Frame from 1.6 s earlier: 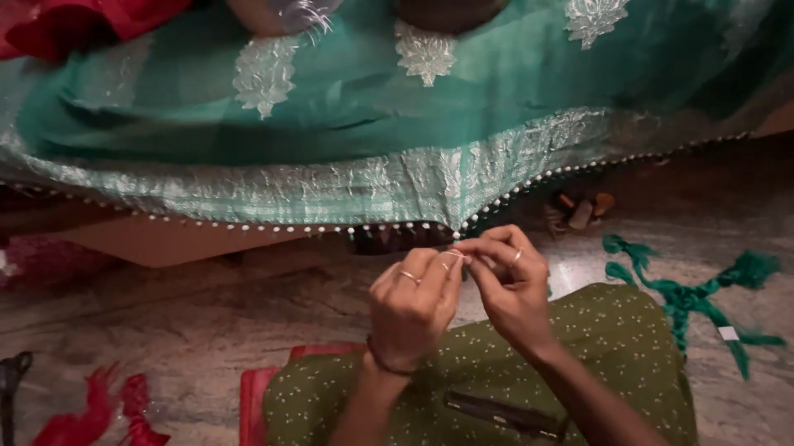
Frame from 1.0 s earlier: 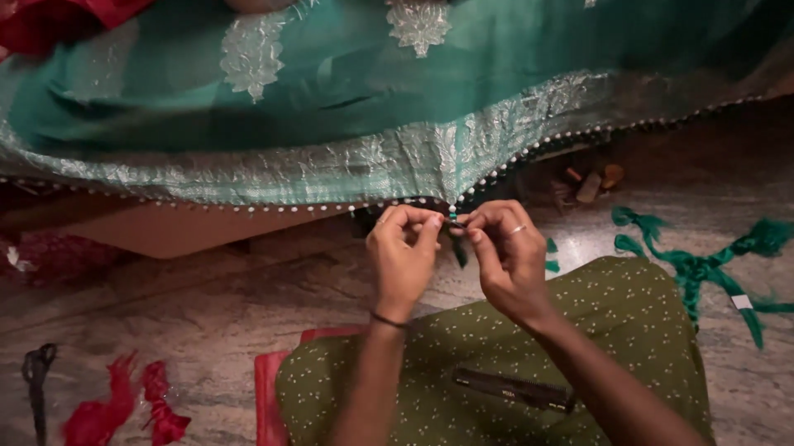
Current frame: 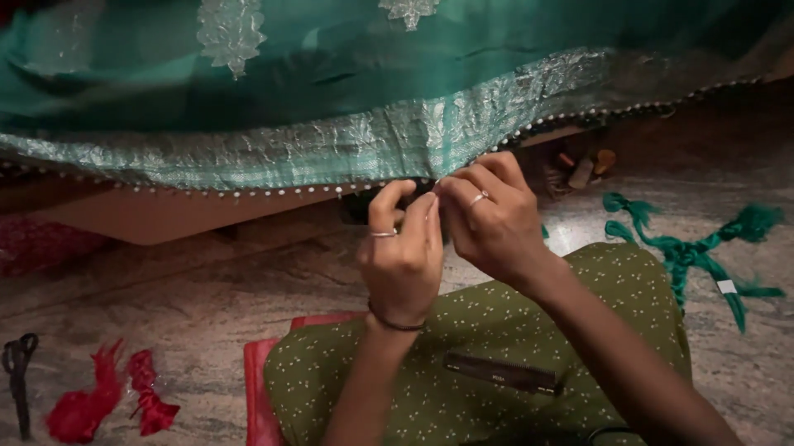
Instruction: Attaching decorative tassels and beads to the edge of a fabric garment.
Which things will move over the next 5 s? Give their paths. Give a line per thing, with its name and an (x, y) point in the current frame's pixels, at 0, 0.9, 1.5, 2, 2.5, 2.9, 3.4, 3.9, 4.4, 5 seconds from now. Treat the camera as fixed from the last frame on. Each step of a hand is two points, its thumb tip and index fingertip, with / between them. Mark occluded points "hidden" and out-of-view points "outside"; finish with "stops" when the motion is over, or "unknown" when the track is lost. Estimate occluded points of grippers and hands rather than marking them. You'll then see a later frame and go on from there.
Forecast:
green saree with silver beaded border: (391, 87) (393, 84) (401, 87) (413, 95) (399, 87) (410, 79) (410, 87) (413, 90) (411, 83) (417, 84)
large black-handled scissors: hidden hidden hidden hidden hidden (559, 332) (507, 282) (502, 275) (537, 281) (566, 264)
green silk thread bundle with needle: (448, 238) (443, 224) (447, 238) (433, 189) hidden hidden hidden (426, 226) (429, 195) (434, 210)
left hand: (433, 201)/(426, 194) (412, 197)/(437, 211) (407, 197)/(423, 198) (446, 193)/(430, 191) (428, 174)/(411, 175) (409, 198)/(413, 194) (412, 204)/(414, 206) (410, 203)/(412, 205) (421, 178)/(414, 168) (435, 178)/(444, 181)
right hand: (446, 193)/(442, 183) (465, 182)/(462, 183) (463, 195)/(463, 196) (543, 391)/(544, 387) outside (578, 386)/(586, 379) (538, 329)/(541, 336) (533, 328)/(531, 332) (567, 328)/(565, 333) (582, 304)/(591, 310)

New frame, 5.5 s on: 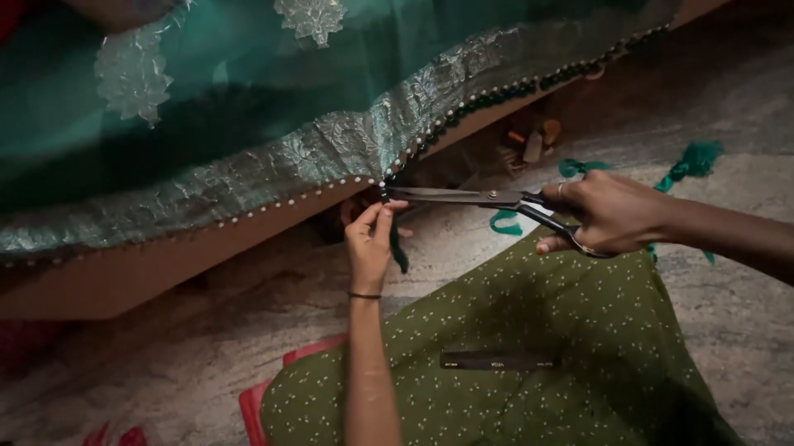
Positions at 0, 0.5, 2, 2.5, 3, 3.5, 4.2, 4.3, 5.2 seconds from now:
large black-handled scissors: (502, 198) (486, 196) hidden hidden hidden hidden hidden hidden hidden
green silk thread bundle with needle: (397, 245) (394, 234) (424, 243) (497, 279) (493, 287) stops
left hand: (388, 206)/(402, 205) (387, 210)/(391, 229) (393, 215)/(411, 212) (317, 244)/(317, 235) (327, 225)/(325, 218) (345, 236)/(340, 229) (341, 267)/(338, 265) (341, 267)/(338, 265) (465, 266)/(459, 236)
right hand: (540, 251)/(566, 226) (519, 245)/(539, 217) (477, 303)/(464, 263) (564, 302)/(557, 298) (540, 144)/(547, 139) (527, 164)/(530, 149) (521, 155)/(528, 137) (527, 146)/(533, 136) (551, 196)/(548, 204)

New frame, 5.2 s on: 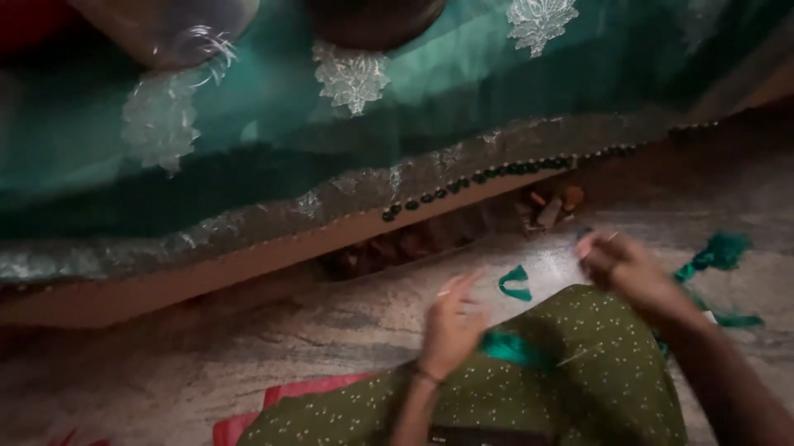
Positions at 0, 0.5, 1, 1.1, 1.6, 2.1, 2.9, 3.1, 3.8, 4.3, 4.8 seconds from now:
green saree with silver beaded border: (372, 130) (372, 130) (372, 130) (372, 130) (372, 130) (372, 130) (372, 130) (372, 130) (364, 100) (354, 107) (355, 117)
left hand: (482, 310)/(478, 278) (463, 306)/(469, 283) (412, 321)/(431, 320) (348, 325)/(357, 325) (62, 327)/(64, 319) outside outside (160, 302)/(146, 300) (380, 201)/(381, 199) (367, 220)/(374, 213) (382, 226)/(378, 223)
right hand: (578, 252)/(574, 259) (554, 281)/(556, 289) (433, 288)/(437, 291) (435, 291)/(438, 292) (515, 398)/(514, 400) (510, 411)/(512, 411) (515, 420)/(519, 417) (506, 409)/(513, 402) unknown

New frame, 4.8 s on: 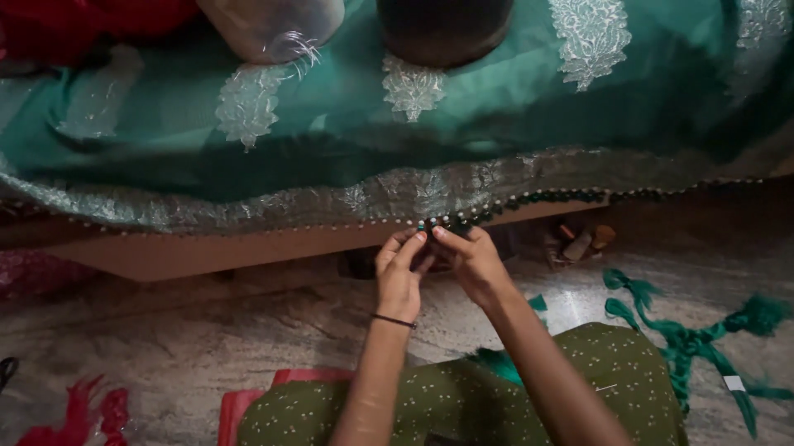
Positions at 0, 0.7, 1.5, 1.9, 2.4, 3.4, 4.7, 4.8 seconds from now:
green saree with silver beaded border: (409, 136) (404, 144) (421, 144) (420, 149) (417, 147) (413, 151) (420, 140) (420, 139)
left hand: (419, 237)/(415, 234) (415, 238)/(414, 235) (419, 237)/(434, 224) (446, 240)/(451, 238) (442, 246)/(444, 251) (464, 254)/(458, 237) (486, 236)/(484, 232) (468, 232)/(475, 229)
right hand: (440, 231)/(436, 228) (484, 226)/(484, 225) (653, 184)/(638, 179) (665, 190)/(648, 182) (668, 187)/(651, 184) (653, 198)/(649, 202) (665, 192)/(657, 194) (662, 193)/(655, 195)

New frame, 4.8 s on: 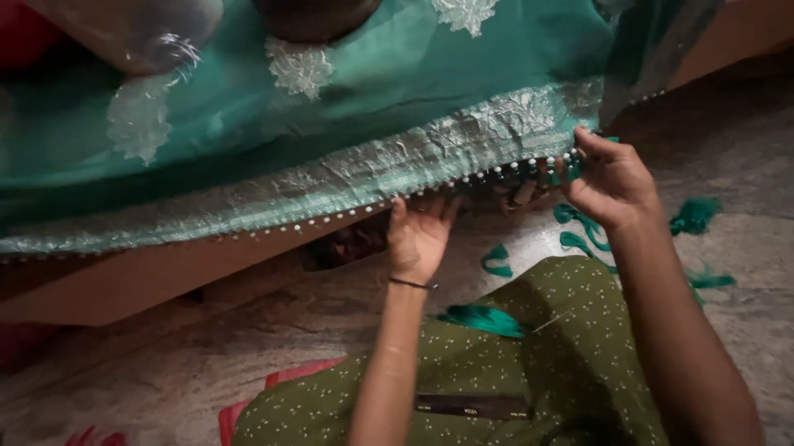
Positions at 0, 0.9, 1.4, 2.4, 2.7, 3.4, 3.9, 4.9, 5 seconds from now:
green saree with silver beaded border: (341, 121) (345, 126) (346, 116) (353, 128) (353, 132) (311, 158) (310, 159) (317, 159) (316, 157)
green silk thread bundle with needle: (486, 320) (486, 320) (470, 309) (421, 277) (410, 277) (384, 279) (363, 279) hidden hidden
left hand: (409, 205)/(418, 200) (333, 222)/(341, 206) (370, 199)/(376, 187) (377, 204)/(378, 194) (377, 219)/(377, 216) (370, 259)/(369, 260) (367, 260)/(367, 263) stops
right hand: (585, 128)/(579, 132) (568, 335)/(556, 309) (518, 319)/(515, 311) (446, 267)/(438, 265) (418, 267)/(415, 264) (387, 250)/(380, 245) stops

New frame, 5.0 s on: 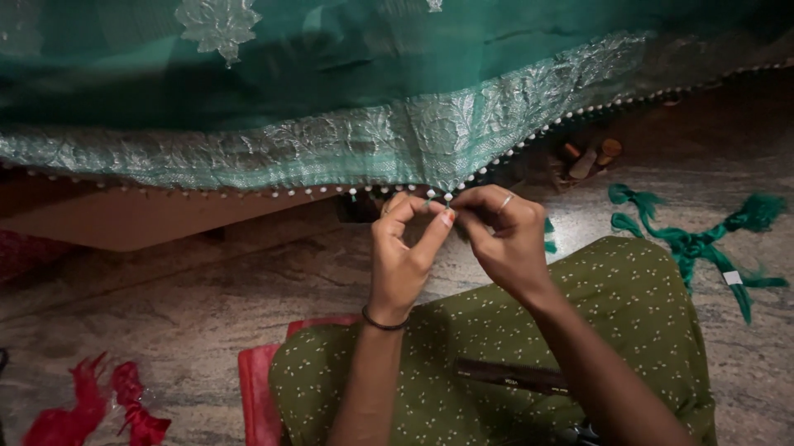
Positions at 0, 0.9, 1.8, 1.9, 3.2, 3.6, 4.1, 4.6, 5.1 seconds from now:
green saree with silver beaded border: (403, 84) (413, 66) (417, 65) (418, 64) (409, 67) (409, 69) (401, 81) (410, 80) (408, 72)
green silk thread bundle with needle: hidden hidden hidden (461, 246) (474, 114) (490, 111) (471, 254) (454, 224) (469, 206)
left hand: (447, 215)/(442, 219) (478, 222)/(482, 189) (455, 195)/(471, 192) (452, 194)/(465, 195) (465, 192)/(482, 190) (462, 212)/(450, 171) (448, 215)/(435, 214) (449, 224)/(433, 231) (451, 196)/(469, 196)
right hand: (460, 208)/(456, 203) (477, 214)/(480, 201) (480, 158)/(478, 147) (478, 154)/(477, 146) outside outside (498, 334)/(497, 338) (464, 199)/(450, 205) (471, 218)/(456, 226)

